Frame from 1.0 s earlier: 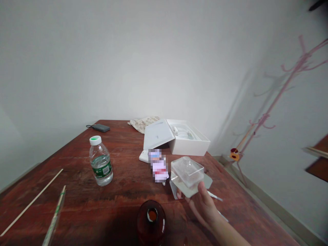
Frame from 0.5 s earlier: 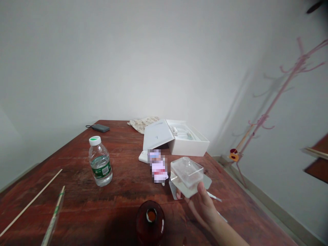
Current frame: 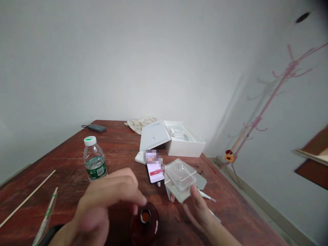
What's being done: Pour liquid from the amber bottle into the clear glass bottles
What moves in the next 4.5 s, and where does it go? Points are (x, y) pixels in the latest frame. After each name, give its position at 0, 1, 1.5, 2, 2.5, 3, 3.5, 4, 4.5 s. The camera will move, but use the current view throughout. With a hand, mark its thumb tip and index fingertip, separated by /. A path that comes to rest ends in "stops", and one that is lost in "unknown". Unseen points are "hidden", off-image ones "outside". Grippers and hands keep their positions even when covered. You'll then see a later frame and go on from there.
amber bottle: (145, 224) (144, 225) (131, 213) (135, 201) (136, 196) (136, 196) (136, 197) (136, 199) (137, 202)
clear square glass bottle: (180, 179) hidden hidden (172, 193) (169, 191) stops
left hand: (101, 234)/(149, 212) outside/(152, 214) outside/(145, 197) (141, 236)/(140, 180) (144, 222)/(138, 176) (142, 219)/(137, 176) (143, 223)/(138, 178) (145, 225)/(139, 178) (145, 229)/(140, 181)

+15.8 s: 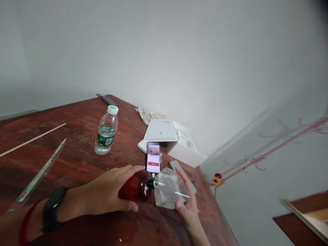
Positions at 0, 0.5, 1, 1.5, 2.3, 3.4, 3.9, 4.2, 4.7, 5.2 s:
right hand: (177, 200)/(174, 171) (176, 202)/(174, 171) (177, 202)/(175, 170) (177, 202)/(175, 170) (177, 204)/(177, 170) (181, 207)/(180, 173) stops

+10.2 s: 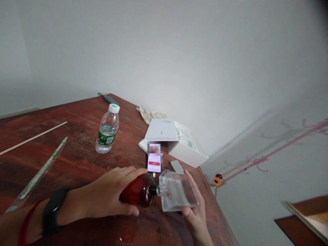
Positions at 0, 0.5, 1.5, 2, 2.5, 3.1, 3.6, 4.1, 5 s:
amber bottle: (138, 190) (138, 190) (139, 192) (139, 191) (139, 191) (139, 191) (139, 190) (139, 191) (137, 181)
left hand: (135, 217)/(149, 175) (136, 215)/(150, 176) (135, 216)/(149, 175) (136, 215)/(150, 176) (134, 217)/(150, 176) (135, 218)/(149, 176) (134, 217)/(150, 175) (135, 216)/(150, 175) (138, 201)/(141, 168)
right hand: (184, 210)/(181, 175) (184, 210)/(179, 175) (187, 216)/(182, 176) (187, 216)/(183, 176) (186, 217)/(182, 177) (187, 216)/(183, 177) (186, 212)/(182, 174) (185, 211)/(181, 174) unknown

